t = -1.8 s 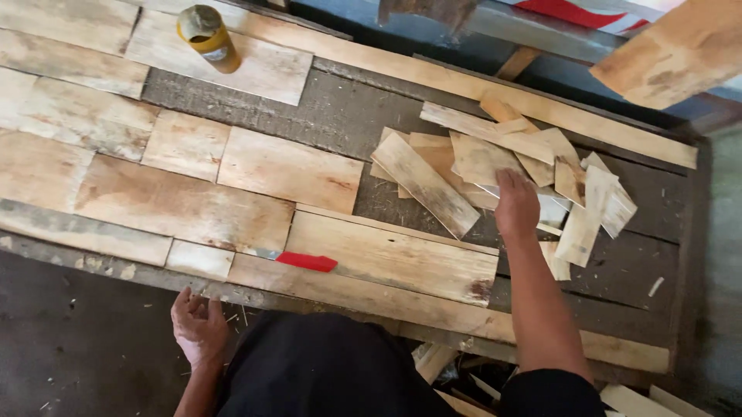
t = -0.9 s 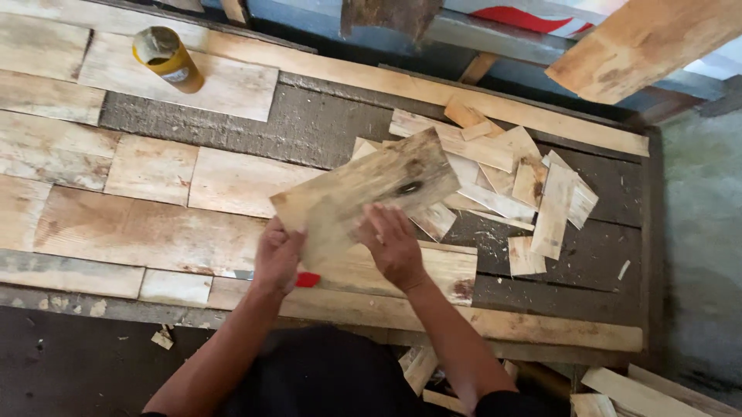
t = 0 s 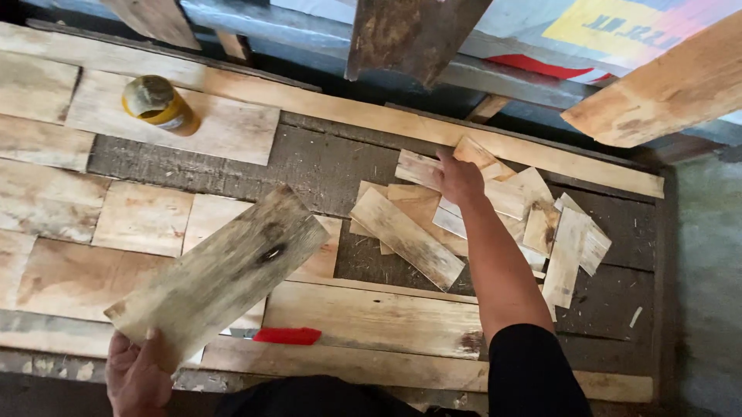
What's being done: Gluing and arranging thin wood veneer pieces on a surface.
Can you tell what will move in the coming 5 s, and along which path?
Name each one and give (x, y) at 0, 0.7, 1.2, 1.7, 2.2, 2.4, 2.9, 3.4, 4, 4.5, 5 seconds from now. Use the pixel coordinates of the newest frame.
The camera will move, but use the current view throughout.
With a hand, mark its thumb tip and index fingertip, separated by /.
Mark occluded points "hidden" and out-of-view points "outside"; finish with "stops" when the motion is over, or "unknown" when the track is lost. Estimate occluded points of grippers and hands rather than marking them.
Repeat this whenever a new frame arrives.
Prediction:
gray veneer sheet with dark knot: (218, 276) (231, 276) (228, 272) (238, 264) (270, 210) (292, 199) (341, 180) (356, 165) (339, 162) (338, 162) (332, 162)
long whitish veneer strip: (461, 184) (447, 177) (439, 206) (442, 233) (449, 248) stops
small orange veneer piece: (477, 156) (501, 166) (454, 182) (494, 212) (461, 221) stops
beige veneer strip with brown-stained end: (407, 239) (407, 239) (407, 239) (407, 239) (385, 238) (383, 247) (393, 269) stops
left hand: (155, 331)/(142, 310) (163, 328)/(149, 307) (163, 327)/(151, 304) (171, 312)/(163, 301) (196, 249)/(182, 228) (220, 225)/(211, 206) (257, 184)/(257, 163) (235, 166)/(244, 154) (260, 181)/(254, 148) (262, 189)/(259, 154) (261, 189)/(257, 154)
right hand: (434, 174)/(441, 154) (461, 157)/(465, 131) (439, 210)/(456, 165) (433, 204)/(446, 189) (369, 254)/(371, 202) (370, 241)/(375, 206) (377, 213)/(373, 214) (381, 195)/(378, 196) (376, 198)/(377, 200) (377, 198)/(373, 200) (373, 196)/(368, 200)

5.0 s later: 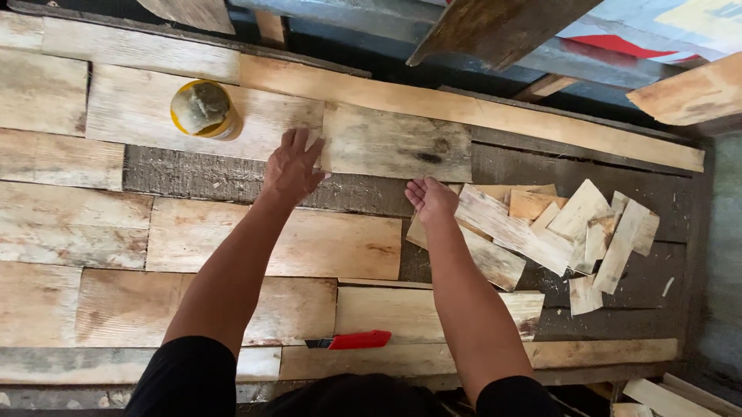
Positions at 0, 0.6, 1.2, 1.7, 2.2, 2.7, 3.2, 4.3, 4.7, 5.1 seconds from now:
gray veneer sheet with dark knot: (397, 144) (395, 147) (395, 147) (395, 147) (395, 147) (395, 147) (395, 147) (395, 147) (385, 148) (391, 159)
red utility knife: (351, 341) (351, 341) (346, 345) (339, 331) (350, 345) (359, 316) (356, 312) (334, 361) stops
left hand: (327, 177)/(321, 140) (324, 180)/(319, 138) (324, 181)/(315, 150) outside unknown
right hand: (429, 175)/(422, 179) (432, 184)/(427, 189) (367, 354)/(368, 330) (355, 339)/(356, 320) (357, 353)/(365, 334) (359, 319)/(357, 311) (353, 319)/(357, 307) (364, 205)/(364, 181) (339, 158)/(307, 135) (337, 157)/(323, 148)

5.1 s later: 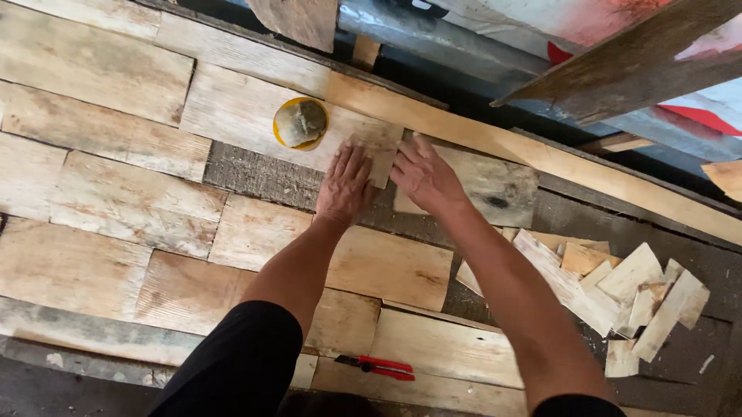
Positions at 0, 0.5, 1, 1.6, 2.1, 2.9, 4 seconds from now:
gray veneer sheet with dark knot: (467, 185) (556, 205) (476, 190) (462, 186) (458, 186) (456, 190) (479, 194)
left hand: (371, 183)/(367, 157) (372, 186)/(368, 160) (377, 188)/(367, 160) (382, 194)/(368, 160) (382, 195)/(367, 162) (386, 196)/(372, 165) (377, 192)/(371, 164)
right hand: (414, 174)/(403, 164) (641, 218)/(635, 222) (548, 211)/(549, 210) (532, 202)/(533, 204) (524, 202)/(526, 203) (526, 205)/(528, 201) (505, 255)/(504, 244)

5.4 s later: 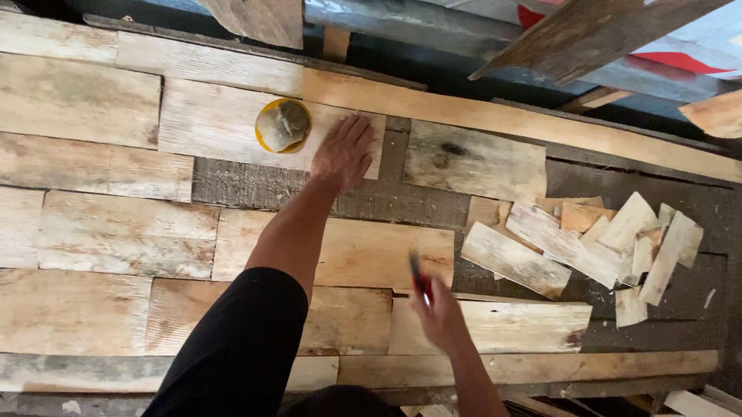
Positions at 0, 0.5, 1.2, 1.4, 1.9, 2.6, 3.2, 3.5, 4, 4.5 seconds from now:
red utility knife: (420, 281) (385, 156) (383, 153) (384, 154) (387, 160) (385, 159) (387, 159) (386, 165) (387, 170) (387, 178)
right hand: (414, 293)/(416, 279) (382, 177)/(393, 142) (378, 176)/(391, 137) (380, 177)/(393, 137) (384, 178)/(395, 138) (383, 179)/(394, 139) (389, 181)/(394, 141) (389, 187)/(394, 148) (391, 194)/(393, 154) (389, 201)/(392, 159)

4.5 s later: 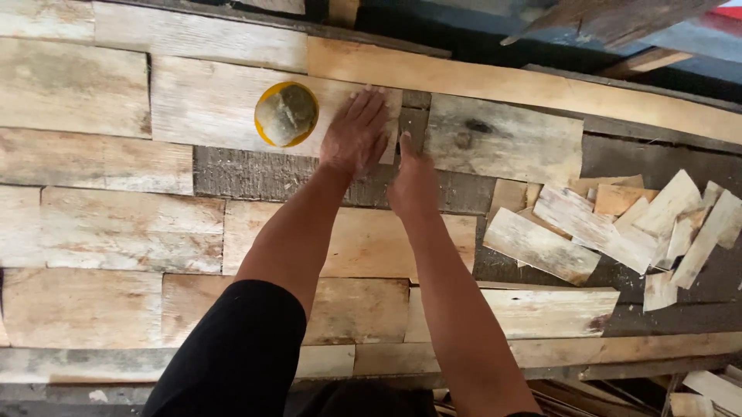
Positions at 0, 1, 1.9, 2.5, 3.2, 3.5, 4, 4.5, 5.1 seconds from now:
red utility knife: (400, 152) (397, 158) (403, 127) (400, 126) (399, 142) (402, 157) (400, 123) stops
right hand: (402, 178)/(407, 130) (395, 190)/(406, 139) (404, 141)/(412, 108) (402, 141)/(410, 104) (403, 165)/(405, 122) (405, 182)/(405, 144) (400, 141)/(409, 105) (398, 143)/(406, 103) (403, 154)/(406, 109)

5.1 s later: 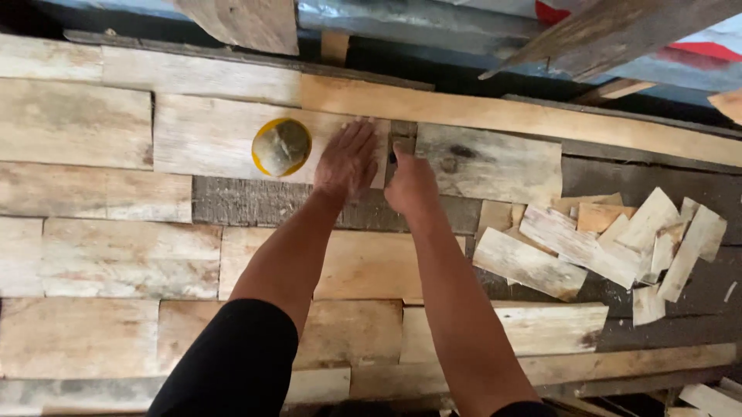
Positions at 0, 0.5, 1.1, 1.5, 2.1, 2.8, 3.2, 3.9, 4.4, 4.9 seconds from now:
gray veneer sheet with dark knot: (488, 164) (488, 164) (488, 164) (488, 164) (488, 164) (488, 164) (488, 164) (501, 164) (478, 169) (466, 169)
red utility knife: (393, 159) (400, 158) (393, 156) (393, 160) (403, 166) (417, 209) (429, 253) stops
left hand: (374, 163)/(376, 133) (374, 165)/(375, 134) (374, 164)/(375, 135) (374, 165)/(375, 135) (374, 164)/(374, 135) (372, 163)/(371, 135) (374, 165)/(374, 137) (373, 165)/(373, 138) (376, 169)/(375, 137) (389, 182)/(381, 145)
right hand: (399, 185)/(400, 144) (402, 176)/(408, 141) (395, 169)/(400, 139) (395, 183)/(399, 142) (402, 180)/(413, 148) (423, 221)/(426, 217) (450, 228)/(461, 211) (491, 194)/(484, 167) (456, 194)/(455, 167) (451, 203)/(433, 175)

